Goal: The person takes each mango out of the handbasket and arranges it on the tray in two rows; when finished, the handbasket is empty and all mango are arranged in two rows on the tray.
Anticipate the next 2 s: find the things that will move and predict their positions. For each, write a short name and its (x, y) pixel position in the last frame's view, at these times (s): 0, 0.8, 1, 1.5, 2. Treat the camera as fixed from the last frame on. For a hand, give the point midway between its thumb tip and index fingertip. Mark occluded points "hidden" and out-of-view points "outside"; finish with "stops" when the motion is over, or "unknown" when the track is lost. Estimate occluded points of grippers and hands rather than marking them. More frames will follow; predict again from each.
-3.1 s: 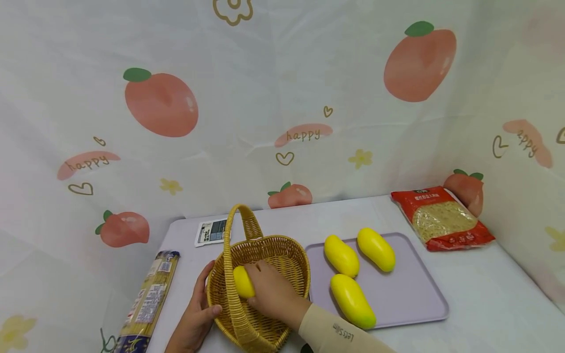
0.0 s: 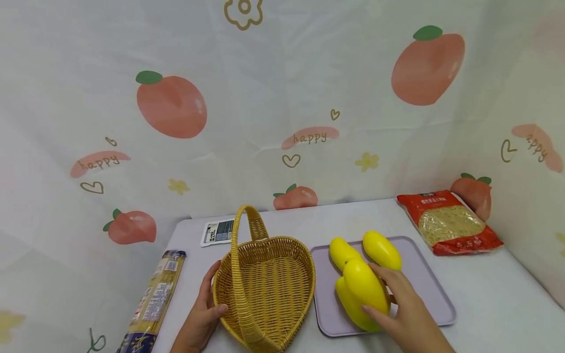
yellow mango: (366, 287) (393, 288) (395, 291) (396, 297) (397, 296)
right hand: (361, 287) (391, 289) (392, 293) (393, 300) (394, 300)

